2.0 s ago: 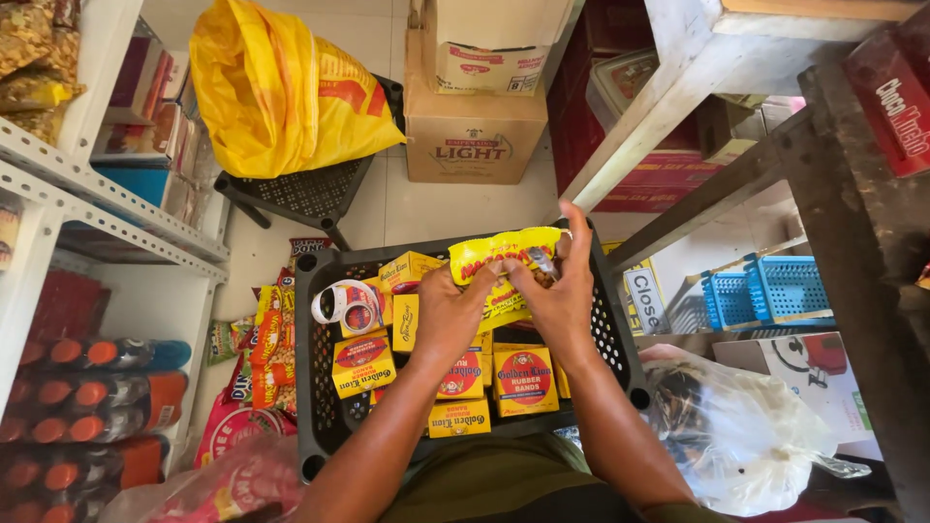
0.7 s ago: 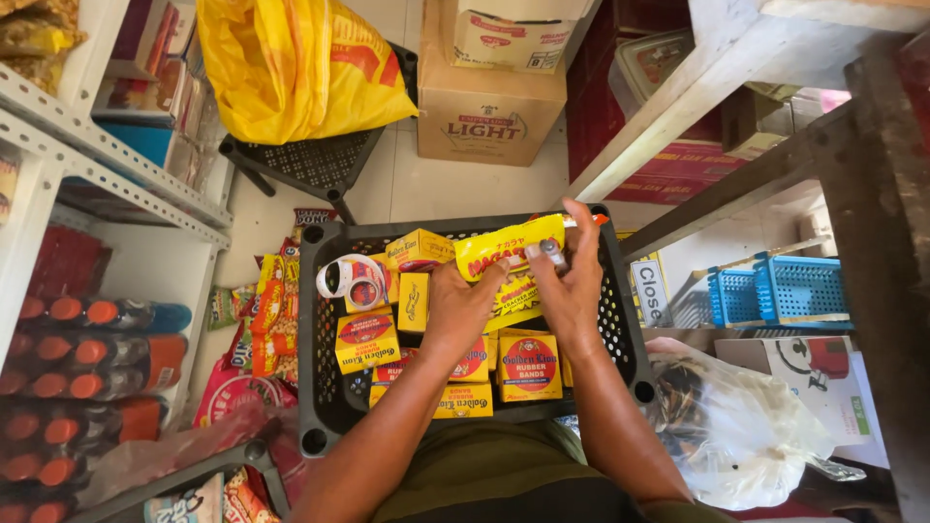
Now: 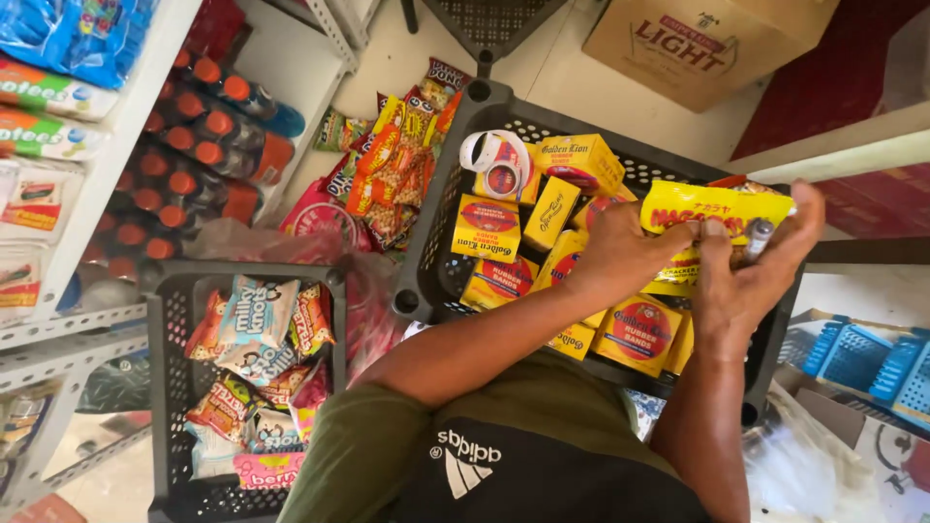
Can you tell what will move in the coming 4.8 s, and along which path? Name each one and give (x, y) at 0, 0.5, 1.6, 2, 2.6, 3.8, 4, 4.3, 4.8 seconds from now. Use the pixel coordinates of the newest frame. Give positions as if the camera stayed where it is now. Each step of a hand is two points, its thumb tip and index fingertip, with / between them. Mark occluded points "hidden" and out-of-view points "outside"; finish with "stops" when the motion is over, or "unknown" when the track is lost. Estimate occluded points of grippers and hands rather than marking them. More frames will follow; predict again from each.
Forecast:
clear ballpoint pen: (756, 240) (724, 238) (804, 357) (808, 350) (800, 352) (799, 356) (798, 356) (803, 354) (795, 355)
left hand: (696, 229)/(691, 227) (685, 234)/(679, 240) (704, 213)/(718, 214) (703, 218)/(718, 221) (704, 216)/(714, 223) (701, 221)/(714, 221) (698, 224)/(708, 228) stops
right hand: (720, 230)/(795, 196) (718, 221)/(794, 188) (756, 248)/(773, 259) (746, 239)/(756, 262) (747, 242)/(759, 262) (743, 238)/(747, 262) (742, 238)/(745, 261) (752, 243)/(755, 266) (745, 239)/(746, 264)

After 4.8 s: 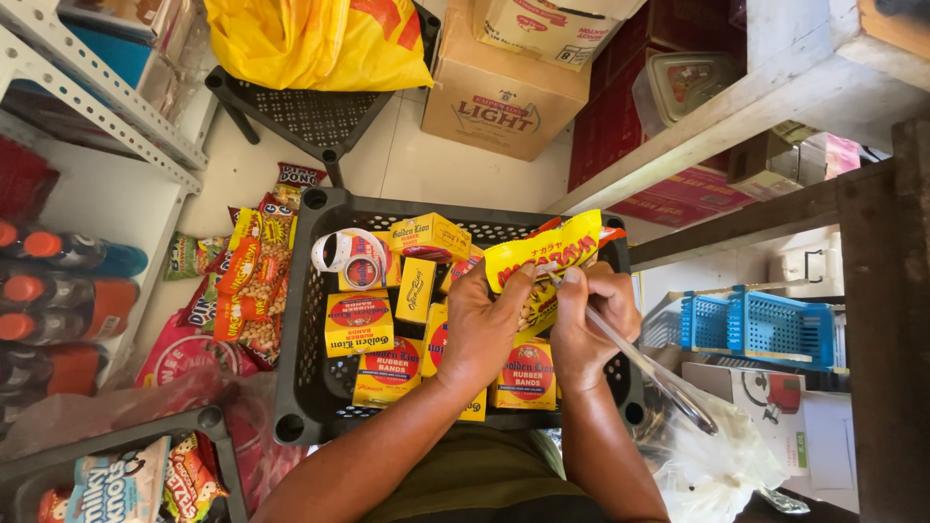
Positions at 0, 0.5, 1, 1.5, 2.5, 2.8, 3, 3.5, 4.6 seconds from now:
yellow Nagaraya snack packet: (542, 263) (496, 235) (195, 226) (269, 229) stops
clear ballpoint pen: (635, 354) (698, 331) (741, 355) (710, 320) (578, 287) (588, 285) (564, 233) (589, 220) (539, 361)
roll of white price stickers: (347, 256) (347, 256) (347, 256) (347, 256) (352, 247) (430, 250) (486, 255) (513, 234) (503, 267)
left hand: (531, 267)/(542, 270) (484, 238)/(489, 237) (169, 223)/(157, 202) (182, 259)/(165, 254) (377, 294)/(371, 278) (439, 279)/(436, 271) (491, 294)/(490, 284) (513, 299)/(517, 261) (523, 304)/(526, 287)
right hand: (573, 270)/(579, 290) (674, 282)/(648, 290) (697, 297)/(691, 281) (654, 293)/(651, 280) (553, 289)/(547, 282) (542, 282)/(532, 277) (519, 254)/(504, 254) (527, 225)/(522, 238) (532, 284)/(547, 277)

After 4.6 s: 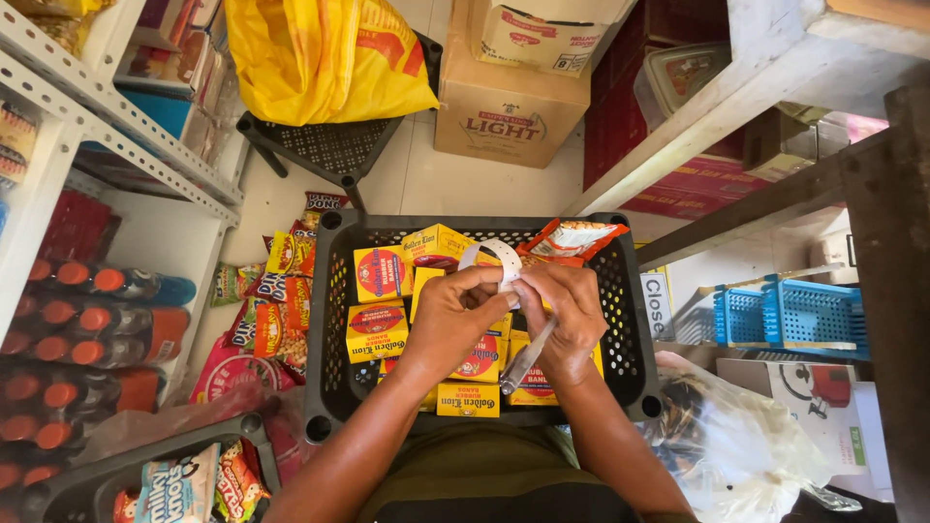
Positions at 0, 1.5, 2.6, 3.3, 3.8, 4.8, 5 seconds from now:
clear ballpoint pen: (529, 353) (630, 312) (762, 330) (712, 287) (659, 252) (580, 273) (572, 257)
roll of white price stickers: (494, 267) (388, 232) (379, 268) stops
large orange Nagaraya snack packet: (574, 238) (574, 238) (608, 239) (523, 289) (538, 262) (539, 249) (533, 248)
left hand: (514, 300)/(516, 284) (393, 285)/(412, 247) (587, 242)/(590, 216) (532, 260)/(554, 258) (525, 236)/(547, 243) (523, 230)/(537, 237) (522, 233)/(534, 240)
right hand: (518, 280)/(529, 271) (582, 266)/(587, 265) (708, 287)/(708, 286) (619, 279)/(623, 274) (583, 270)/(584, 264) (555, 256)/(561, 243) (562, 253)/(557, 235)

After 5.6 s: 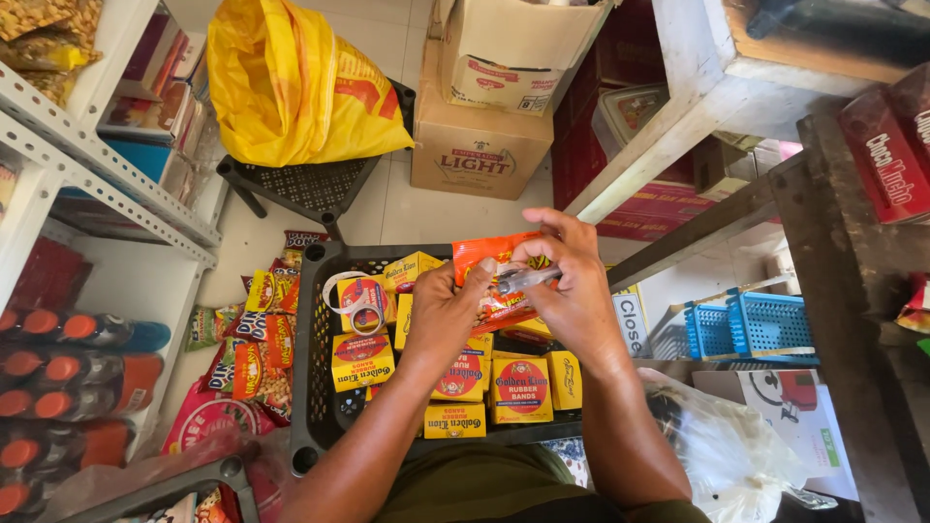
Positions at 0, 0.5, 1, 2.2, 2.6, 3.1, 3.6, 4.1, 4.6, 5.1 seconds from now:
clear ballpoint pen: (529, 279) (545, 284) (544, 283) (524, 286) (672, 291) (628, 341) (629, 339) (622, 343) (627, 336) (611, 328)
left hand: (488, 263)/(494, 286) (494, 267)/(503, 270) (498, 273)/(504, 268) (476, 269)/(481, 286) (467, 267)/(487, 268) (489, 273)/(513, 273) (493, 278)/(516, 274) (496, 282)/(519, 289) (491, 272)/(516, 275) (486, 264)/(511, 270)
right hand: (523, 278)/(519, 261) (522, 253)/(564, 216) (519, 260)/(570, 206) (509, 254)/(561, 204) (628, 235)/(617, 224) (565, 283)/(577, 297) (556, 282)/(569, 286) (548, 281)/(561, 297) (551, 271)/(564, 289) (535, 263)/(549, 280)

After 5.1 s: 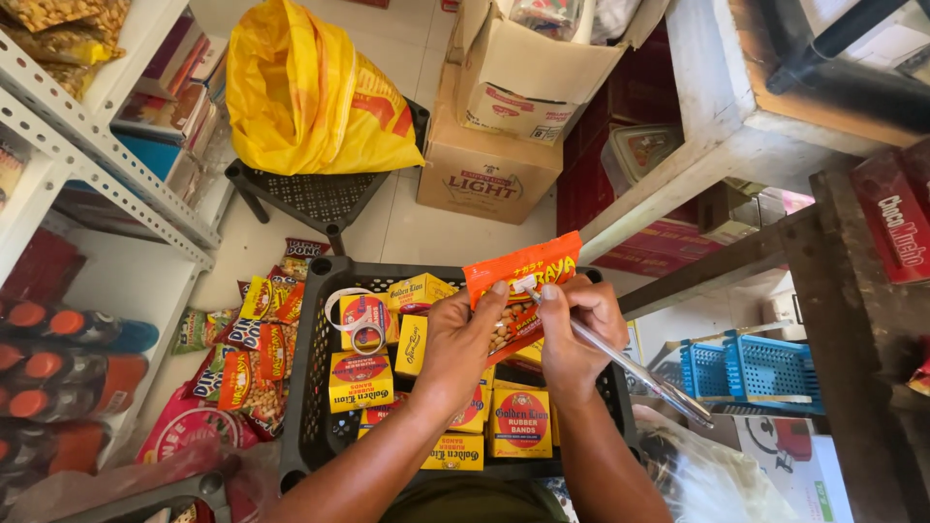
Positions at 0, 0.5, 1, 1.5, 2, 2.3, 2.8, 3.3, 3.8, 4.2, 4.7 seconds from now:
clear ballpoint pen: (622, 359) (619, 363) (618, 361) (616, 357) (614, 369) (613, 368) (611, 366) (619, 361) (627, 343) (674, 344) (662, 366)
large orange Nagaraya snack packet: (522, 292) (519, 294) (517, 294) (508, 293) (510, 292) (512, 291) (513, 292) (513, 291) (508, 293) (351, 267) (202, 390)
left hand: (501, 286)/(526, 294) (497, 290)/(520, 298) (495, 291)/(519, 299) (506, 294)/(516, 303) (501, 292)/(517, 292) (506, 296)/(518, 307) (507, 298)/(518, 304) (506, 297)/(515, 309) (503, 294)/(515, 307) (333, 273)/(339, 276) (191, 382)/(186, 395)
right hand: (549, 289)/(563, 306) (542, 288)/(556, 307) (543, 290)/(556, 308) (550, 288)/(560, 305) (540, 291)/(552, 305) (538, 291)/(549, 309) (538, 289)/(548, 308) (548, 289)/(557, 308) (553, 285)/(563, 300) (619, 297)/(628, 306) (620, 322)/(625, 337)

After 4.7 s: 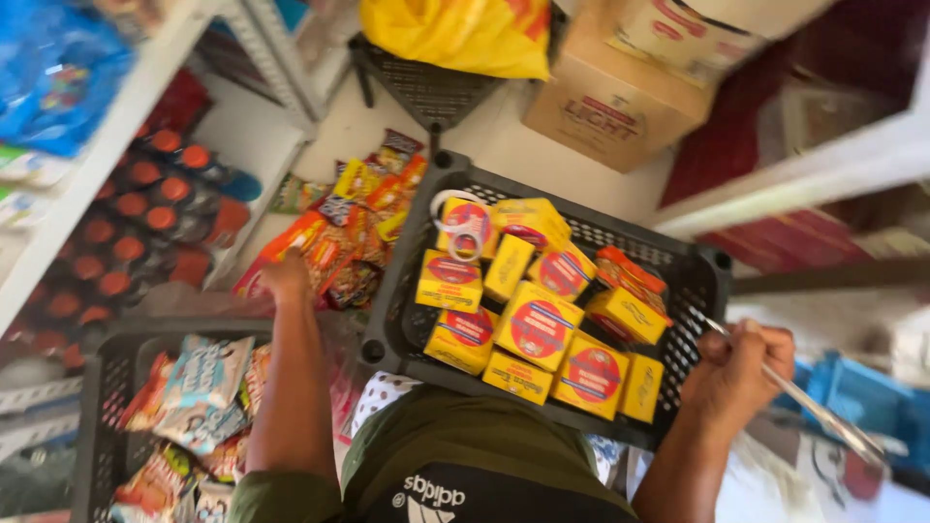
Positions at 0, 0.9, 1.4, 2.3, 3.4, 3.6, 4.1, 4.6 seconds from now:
clear ballpoint pen: (786, 385) (668, 278) (769, 311) (741, 314) (661, 277) (664, 236) (682, 226) (646, 292)
roll of white price stickers: (461, 224) (461, 224) (461, 224) (461, 224) (580, 250) (597, 262) (610, 247) (594, 269)
large orange Nagaraya snack packet: (298, 254) (365, 248) stops
small orange Nagaraya snack packet: (631, 276) (642, 282) (711, 267) (662, 312) (731, 332) stops
left hand: (292, 245)/(286, 254) (536, 209)/(546, 185) (580, 244)/(584, 220) (561, 264)/(583, 231) (559, 278)/(560, 264) (580, 293)/(582, 276) (587, 299)/(594, 252) (584, 292)/(595, 278)
right hand: (752, 322)/(751, 339) (668, 308)/(676, 291) (720, 309)/(727, 291) (681, 309)/(680, 307) (617, 282)/(609, 274) (619, 261)/(605, 250) (616, 251)/(614, 246) (626, 275)/(638, 253)

